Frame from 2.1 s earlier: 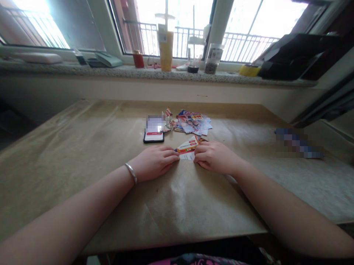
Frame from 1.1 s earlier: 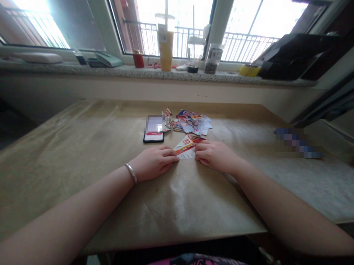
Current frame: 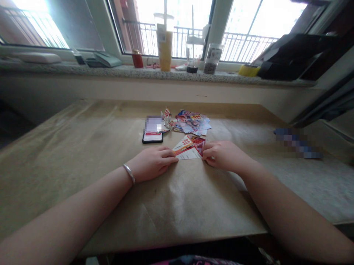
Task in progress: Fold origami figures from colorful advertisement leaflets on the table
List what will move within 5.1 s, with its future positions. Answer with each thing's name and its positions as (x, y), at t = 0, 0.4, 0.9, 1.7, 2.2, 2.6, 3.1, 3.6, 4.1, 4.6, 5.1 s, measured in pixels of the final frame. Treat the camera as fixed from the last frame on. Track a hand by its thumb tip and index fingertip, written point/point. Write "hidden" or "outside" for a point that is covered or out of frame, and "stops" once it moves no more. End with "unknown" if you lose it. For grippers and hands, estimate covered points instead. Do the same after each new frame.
colorful leaflet sheet: (189, 148) (190, 148) (186, 150) (182, 155) (181, 156) (182, 156) (182, 158) (183, 161) (182, 161) (181, 156) (181, 149)
left hand: (172, 163)/(179, 162) (172, 163)/(180, 162) (171, 167)/(179, 166) (171, 172)/(182, 163) (176, 175)/(184, 164) (176, 169)/(180, 156) (175, 164)/(178, 145) (174, 165)/(179, 144) (171, 162)/(176, 160) (166, 161)/(168, 165) (165, 155)/(164, 155)
right hand: (208, 159)/(206, 162) (210, 157)/(208, 161) (194, 161)/(193, 153) (196, 155)/(188, 147) (194, 153)/(185, 144) (194, 153)/(185, 144) (194, 153)/(183, 141) (198, 156)/(190, 154) (201, 161)/(194, 162) (199, 160)/(199, 163) (197, 153)/(199, 156)

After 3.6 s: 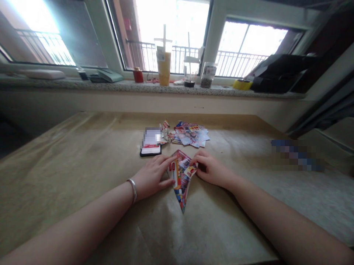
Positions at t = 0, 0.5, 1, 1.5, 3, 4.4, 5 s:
colorful leaflet sheet: (182, 175) (181, 175) (180, 170) (180, 162) (178, 164) (178, 170) (175, 164)
left hand: (173, 180)/(178, 157) (170, 177)/(175, 174) (165, 176)/(167, 180) (164, 169)/(162, 169) (162, 170)/(168, 170) (167, 186)/(170, 182) (176, 189)/(170, 187)
right hand: (197, 169)/(189, 167) (201, 175)/(194, 176) (199, 174)/(199, 177) (196, 166)/(199, 170) (197, 173)/(196, 174) (194, 180)/(195, 183) (191, 178)/(193, 182)

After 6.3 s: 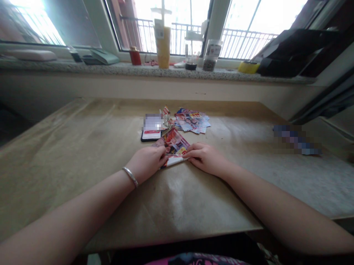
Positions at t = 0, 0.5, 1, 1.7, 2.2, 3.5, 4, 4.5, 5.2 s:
left hand: (168, 157)/(162, 157) (167, 153)/(163, 150) (167, 152)/(165, 152) (169, 159)/(170, 157) (169, 159)/(169, 157) (173, 160)/(176, 153) (175, 165)/(180, 155) (176, 167)/(180, 155) (175, 174)/(183, 156)

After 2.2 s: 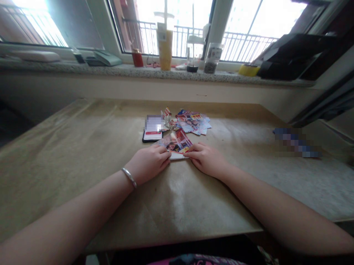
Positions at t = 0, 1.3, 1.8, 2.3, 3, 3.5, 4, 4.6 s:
left hand: (171, 160)/(170, 158) (174, 161)/(178, 154) (177, 166)/(181, 156) (177, 168)/(181, 156) (176, 174)/(184, 157) (177, 176)/(183, 159) (176, 172)/(182, 161) (175, 168)/(182, 161)
right hand: (191, 158)/(182, 156) (190, 157)/(186, 158) (190, 157)/(187, 158) (190, 158)/(189, 159) (191, 159)/(183, 159) (191, 160)/(182, 161) (195, 160)/(188, 161) (203, 157)/(194, 161)

